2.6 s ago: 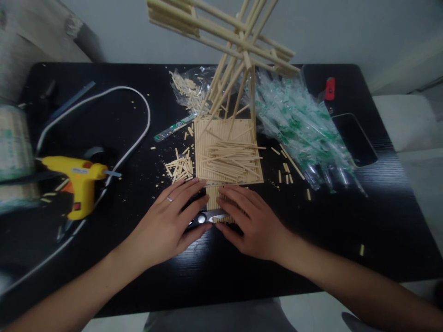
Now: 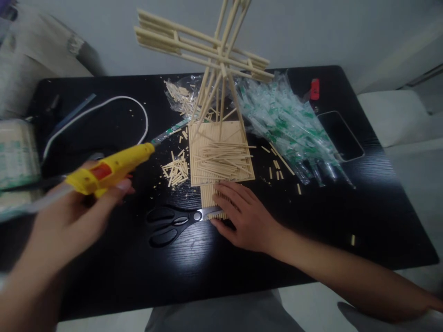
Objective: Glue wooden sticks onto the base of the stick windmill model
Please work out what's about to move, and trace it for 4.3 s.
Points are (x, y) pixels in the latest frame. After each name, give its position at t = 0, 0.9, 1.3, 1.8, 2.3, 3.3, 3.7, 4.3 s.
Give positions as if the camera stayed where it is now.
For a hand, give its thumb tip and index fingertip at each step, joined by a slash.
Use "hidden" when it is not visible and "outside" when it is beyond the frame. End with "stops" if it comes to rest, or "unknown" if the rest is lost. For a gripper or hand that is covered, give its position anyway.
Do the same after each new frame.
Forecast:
yellow hot glue gun: (109, 171) (172, 184) (180, 188) (181, 191) (176, 193) stops
left hand: (130, 182)/(127, 178) (191, 192)/(190, 187) (197, 197)/(198, 188) (197, 199)/(198, 189) (190, 200)/(188, 193) (187, 207)/(175, 207) (188, 202)/(177, 203) (188, 201)/(179, 202)

